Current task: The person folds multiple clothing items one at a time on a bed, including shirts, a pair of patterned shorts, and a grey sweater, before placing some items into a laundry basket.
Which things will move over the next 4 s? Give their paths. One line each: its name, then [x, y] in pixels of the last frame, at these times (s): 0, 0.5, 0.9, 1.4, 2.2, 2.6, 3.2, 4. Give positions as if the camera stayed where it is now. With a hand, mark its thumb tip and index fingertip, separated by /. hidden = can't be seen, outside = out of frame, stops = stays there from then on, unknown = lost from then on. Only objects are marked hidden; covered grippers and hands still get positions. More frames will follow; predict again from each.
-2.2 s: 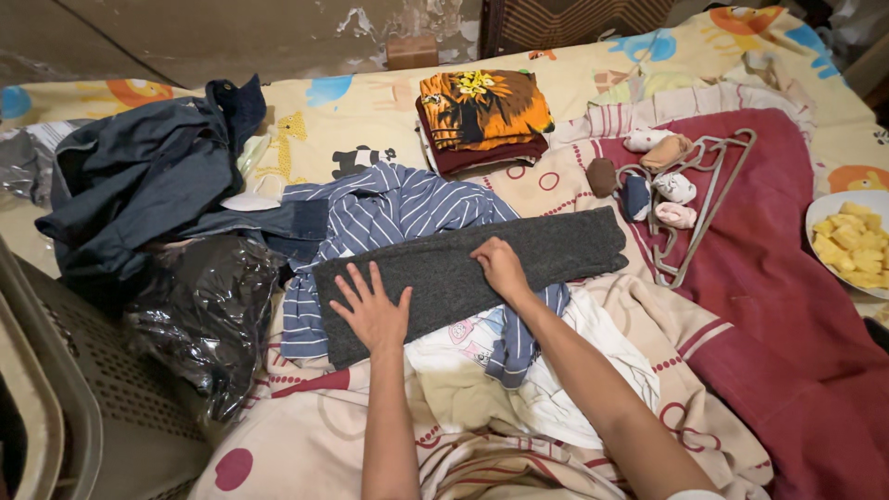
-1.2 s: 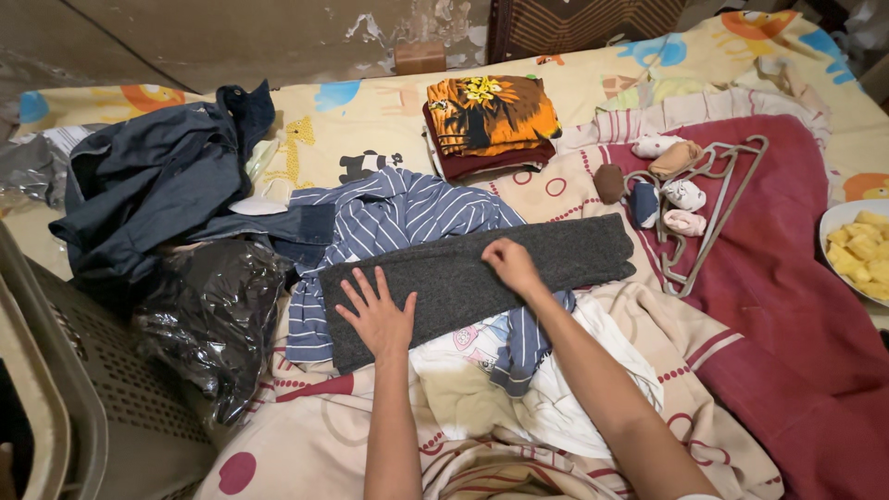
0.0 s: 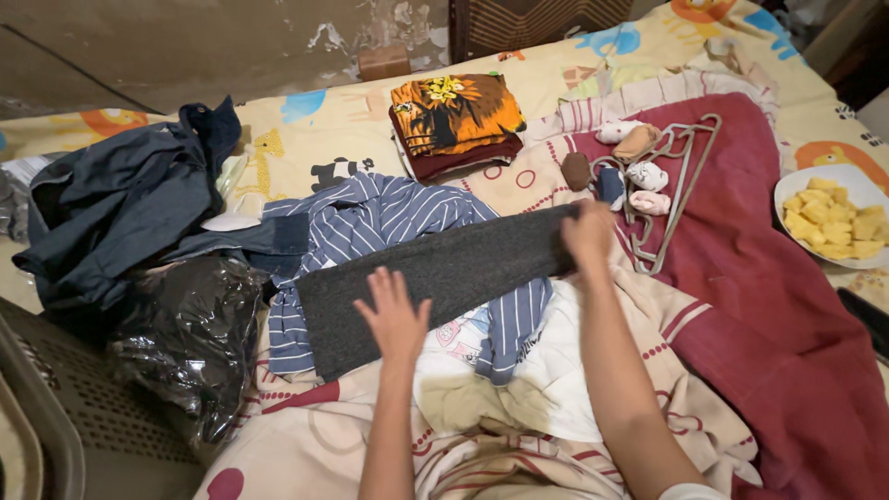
dark grey sweater: [442, 281] [451, 281] [427, 285] [396, 300] [426, 274] [510, 145] [461, 270] [464, 270]
left hand: [427, 300]/[391, 271] [506, 307]/[476, 263] [501, 308]/[477, 270] [497, 312]/[474, 296] [482, 323]/[480, 304] [447, 306]/[452, 294] [429, 318]/[430, 304] [408, 296]/[398, 291]
right hand: [568, 220]/[578, 206] [582, 228]/[588, 238] [538, 206]/[551, 189] [466, 265]/[469, 246] [475, 234]/[479, 218] [493, 162]/[482, 135] [451, 312]/[440, 279] [478, 316]/[474, 290]

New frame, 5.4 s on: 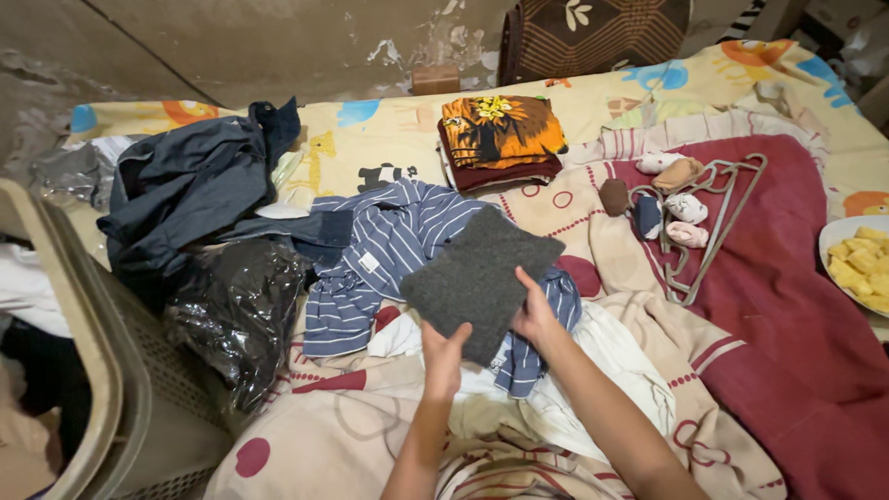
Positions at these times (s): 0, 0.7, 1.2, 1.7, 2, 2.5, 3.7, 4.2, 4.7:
dark grey sweater: [481, 281] [562, 234] [521, 60] [489, 127] [496, 127] stops
left hand: [469, 327]/[443, 296] [462, 324]/[449, 293] [452, 321]/[445, 292] [451, 324]/[442, 294] [448, 322]/[443, 292] [457, 328]/[450, 305] [451, 331]/[449, 317] [444, 350]/[432, 342] outside
right hand: [518, 269]/[497, 271] [595, 222]/[589, 211] [547, 91]/[539, 84] [518, 166]/[517, 162] [537, 236]/[539, 226] [525, 270]/[521, 265] [515, 291]/[512, 281] [513, 287]/[509, 277] [505, 284]/[503, 275]

